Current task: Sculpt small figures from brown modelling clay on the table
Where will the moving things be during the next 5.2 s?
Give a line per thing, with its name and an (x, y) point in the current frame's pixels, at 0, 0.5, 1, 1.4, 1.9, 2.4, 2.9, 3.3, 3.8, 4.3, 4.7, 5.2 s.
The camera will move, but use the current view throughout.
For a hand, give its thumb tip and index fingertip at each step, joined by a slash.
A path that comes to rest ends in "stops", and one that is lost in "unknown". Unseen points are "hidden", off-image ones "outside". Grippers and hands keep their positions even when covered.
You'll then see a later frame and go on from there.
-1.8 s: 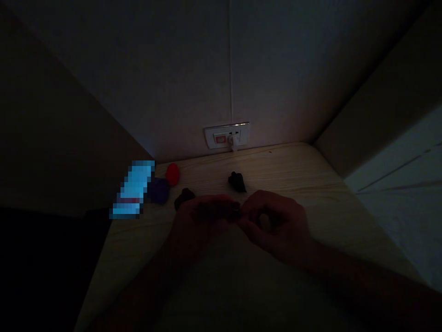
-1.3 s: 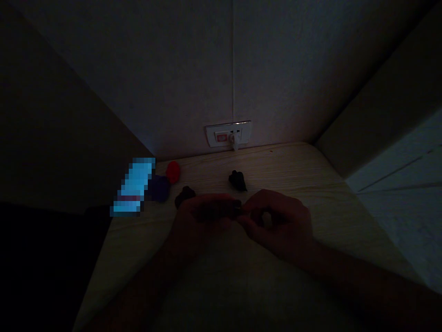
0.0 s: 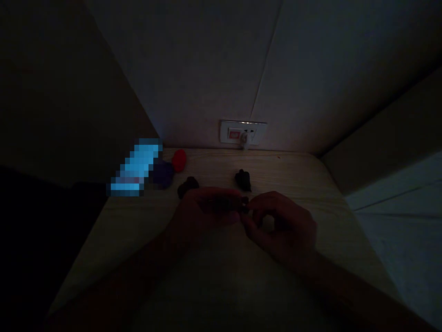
small brown clay figure: (229, 205) (234, 210) (238, 215) (236, 214) (233, 210) (230, 207) (227, 192) (230, 196) stops
left hand: (243, 218)/(238, 195) (245, 221)/(242, 197) (244, 221)/(244, 199) (242, 218)/(243, 198) (240, 219)/(241, 197) (243, 216)/(241, 195) (237, 202)/(230, 189) (240, 207)/(233, 194) (240, 209)/(230, 194) (240, 209)/(233, 194) (237, 208)/(232, 192) (237, 207)/(232, 193)
right hand: (243, 216)/(249, 214) (244, 211)/(249, 208) (246, 209)/(248, 209) (247, 209)/(246, 210) (245, 209)/(246, 208) (239, 211)/(245, 210) (244, 205)/(248, 208) (244, 214)/(246, 210) (242, 214)/(246, 206) (241, 215)/(246, 213) stops

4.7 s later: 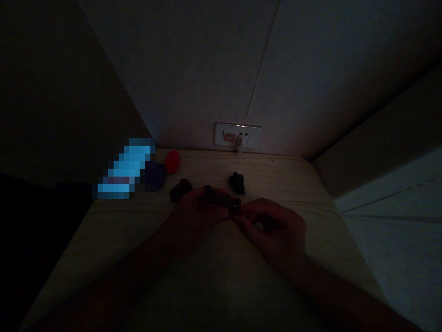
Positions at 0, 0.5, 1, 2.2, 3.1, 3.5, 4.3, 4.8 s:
small brown clay figure: (222, 199) (222, 199) (222, 200) (227, 211) (224, 211) (229, 216) (217, 199) (218, 203)
left hand: (230, 212)/(226, 196) (230, 211)/(225, 196) (231, 211)/(226, 195) (236, 220)/(230, 200) (237, 220)/(229, 200) (237, 221)/(229, 204) (231, 210)/(223, 196) (232, 215)/(223, 198)

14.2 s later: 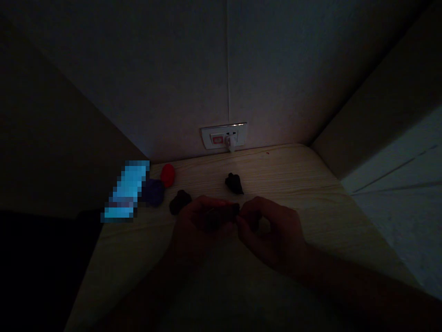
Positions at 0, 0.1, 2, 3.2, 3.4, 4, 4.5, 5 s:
left hand: (237, 227)/(225, 209) (237, 227)/(226, 209) (239, 228)/(230, 211) (232, 223)/(223, 206) (232, 222)/(224, 204) (232, 219)/(225, 203) (234, 220)/(226, 203) (233, 216)/(228, 205)
right hand: (240, 219)/(242, 223) (241, 219)/(243, 223) (247, 226)/(239, 215) (239, 219)/(238, 216) (239, 220)/(238, 217) (237, 219)/(233, 211) (241, 220)/(234, 214) (238, 222)/(232, 215)

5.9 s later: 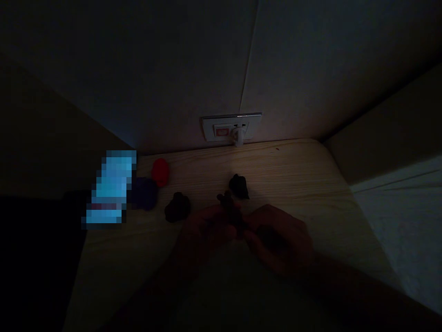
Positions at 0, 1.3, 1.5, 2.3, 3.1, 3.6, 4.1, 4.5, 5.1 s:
small brown clay figure: (233, 213) (233, 216) (234, 218) (234, 214) (234, 210) (232, 217) (229, 218) (230, 215) (224, 219)
left hand: (238, 226)/(240, 207) (240, 228)/(232, 224) (232, 220)/(232, 221) (236, 220)/(232, 218) (238, 221)/(237, 212) (233, 230)/(234, 209) (234, 230)/(232, 208) (234, 224)/(232, 206) (234, 229)/(226, 206)
right hand: (247, 233)/(244, 227) (245, 237)/(245, 233) (247, 236)/(247, 232) (241, 230)/(245, 224) (241, 237)/(242, 231) (244, 238)/(244, 231) (244, 245)/(246, 233) (240, 243)/(247, 232) (240, 237)/(244, 224)

